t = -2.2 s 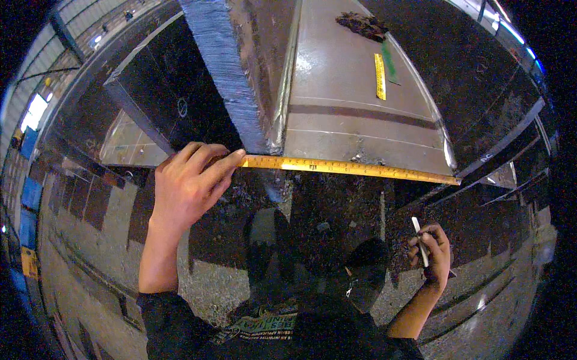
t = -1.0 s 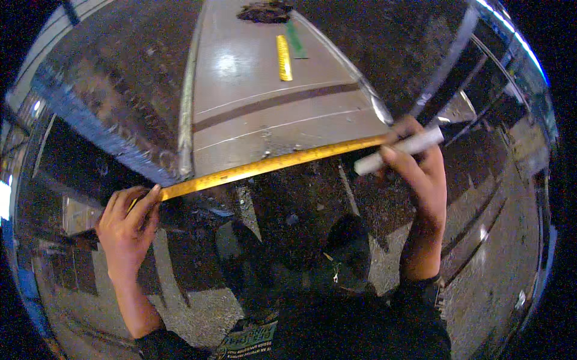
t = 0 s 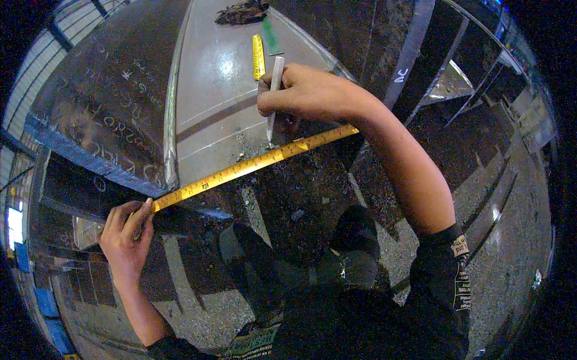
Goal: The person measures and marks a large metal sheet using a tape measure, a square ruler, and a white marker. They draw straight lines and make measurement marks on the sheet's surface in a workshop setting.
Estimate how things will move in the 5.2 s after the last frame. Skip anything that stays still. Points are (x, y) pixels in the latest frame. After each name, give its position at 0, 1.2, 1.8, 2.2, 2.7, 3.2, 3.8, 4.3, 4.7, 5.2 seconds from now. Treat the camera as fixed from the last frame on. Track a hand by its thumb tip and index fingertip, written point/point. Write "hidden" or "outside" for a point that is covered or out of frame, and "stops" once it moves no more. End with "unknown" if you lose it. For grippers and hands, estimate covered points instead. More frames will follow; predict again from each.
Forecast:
yellow tape measure: (245, 166) (245, 171) (244, 172) (244, 173) (243, 175) (244, 173) (242, 175) (252, 224) (287, 206) (325, 155)
white chalk marker: (274, 97) (270, 99) (270, 99) (271, 99) (271, 100) (269, 102) (346, 131) (313, 244) (325, 237) (370, 176)
right hand: (259, 106)/(270, 109) (251, 105)/(272, 113) (252, 113)/(272, 117) (253, 112)/(272, 117) (252, 114)/(273, 116) (251, 119)/(270, 116) (304, 120)/(311, 111) (301, 258)/(295, 239) (304, 254)/(310, 226) (352, 180)/(357, 161)

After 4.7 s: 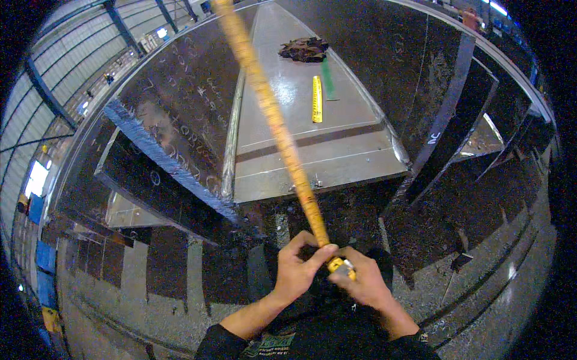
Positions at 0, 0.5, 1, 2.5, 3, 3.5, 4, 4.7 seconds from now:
yellow tape measure: (320, 234) (361, 196) (335, 165) (296, 170) (304, 170) (315, 169) (318, 171) (316, 130)
white chalk marker: (347, 267) (395, 219) (362, 170) (330, 161) (333, 162) (358, 164) (357, 166) (350, 128)
left hand: (332, 246)/(324, 246) (359, 216)/(357, 206) (300, 174)/(311, 162) (269, 234)/(279, 222) (255, 181)/(262, 169) (254, 180)/(262, 170) (256, 181)/(263, 173) (268, 161)/(277, 139)
right hand: (325, 278)/(336, 255) (380, 220)/(387, 205) (366, 183)/(364, 156) (338, 174)/(338, 155) (341, 176)/(339, 155) (362, 175)/(356, 153) (362, 177)/(357, 155) (355, 143)/(352, 123)

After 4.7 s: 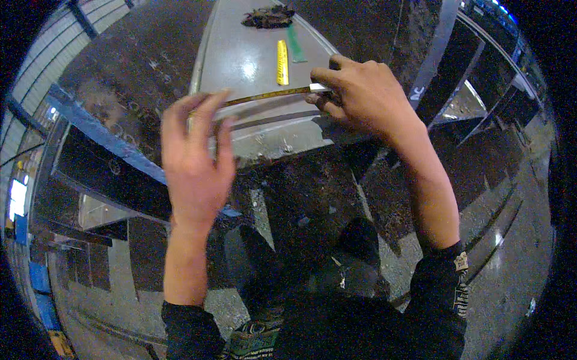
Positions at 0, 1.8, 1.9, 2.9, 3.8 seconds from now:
yellow tape measure: (279, 93) (282, 125) (282, 125) (294, 119) (300, 121)
white chalk marker: (318, 87) (305, 128) (305, 127) (342, 123) (355, 118)
left hand: (225, 129)/(232, 102) (258, 139)/(256, 126) (257, 138)/(255, 126) (257, 124)/(255, 114) (266, 119)/(268, 113)
right hand: (325, 103)/(320, 82) (313, 124)/(310, 119) (313, 123)/(310, 119) (356, 126)/(336, 107) (366, 123)/(343, 103)

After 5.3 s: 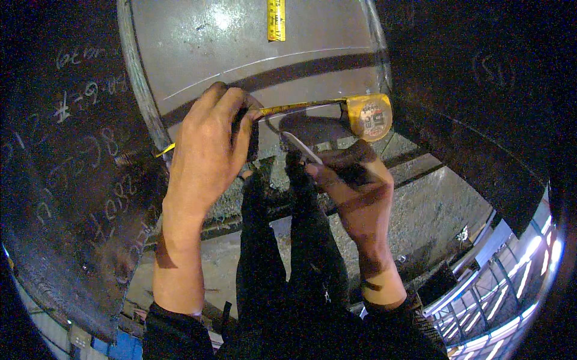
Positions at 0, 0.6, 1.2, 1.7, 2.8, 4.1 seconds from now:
yellow tape measure: (325, 102) (314, 103) (314, 103) (323, 102) (326, 102) (306, 55)
white chalk marker: (303, 148) (369, 103) (378, 103) (368, 105) (286, 134) (361, 58)
left hand: (247, 113)/(242, 103) (249, 119)/(241, 95) (249, 126)/(248, 99) (242, 119)/(238, 101) (241, 116)/(239, 102) (240, 73)/(247, 53)
right hand: (315, 169)/(326, 161) (360, 127)/(372, 91) (365, 126)/(382, 90) (357, 135)/(367, 93) (288, 144)/(297, 136) (367, 87)/(367, 51)

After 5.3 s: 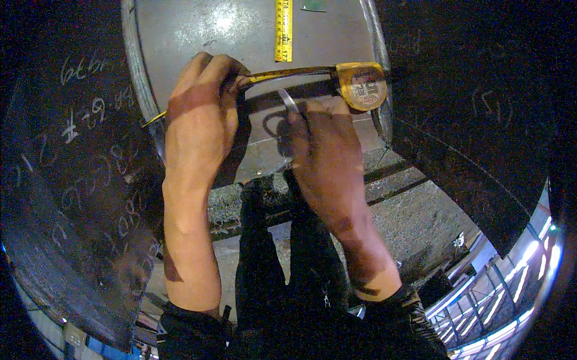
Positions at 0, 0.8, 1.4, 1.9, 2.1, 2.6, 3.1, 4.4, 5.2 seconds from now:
yellow tape measure: (316, 69) (314, 64) (317, 54) (331, 253) (333, 270) (275, 114) outside outside hidden
white chalk marker: (290, 104) (277, 96) (368, 84) hidden hidden hidden hidden (318, 196) (336, 195)
green plastic ruler: (314, 4) (314, 4) (314, 4) (314, 4) (314, 4) (314, 4) (314, 4) (247, 115) (257, 98)
left hand: (229, 79)/(231, 70) (228, 77)/(231, 69) (233, 76)/(234, 67) (305, 259)/(315, 241) (278, 278)/(272, 263) (236, 279)/(233, 279) (157, 274)/(159, 272) (241, 138)/(220, 101) outside
right hand: (290, 131)/(298, 114) (279, 109)/(293, 105) (367, 114)/(382, 73) (313, 244)/(323, 212) (326, 256)/(335, 222) (272, 122)/(292, 67) (240, 8)/(268, 0) (286, 202)/(295, 192) (304, 197)/(312, 190)

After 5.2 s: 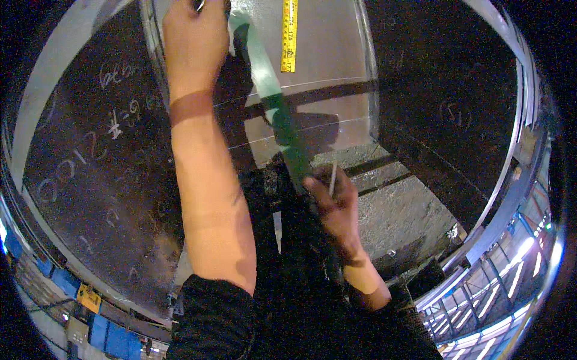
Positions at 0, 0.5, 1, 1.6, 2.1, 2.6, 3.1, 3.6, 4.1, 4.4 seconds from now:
white chalk marker: (333, 180) (308, 140) (349, 64) (318, 156) (300, 167) (305, 162) stops
green plastic ruler: (273, 103) (257, 71) (252, 68) (245, 65) (265, 82) (268, 85) (266, 87) (268, 83) (266, 78) (266, 77)
left hand: outside (255, 93)/(240, 47) unknown
right hand: (307, 181)/(313, 175) (290, 143)/(297, 133) unknown

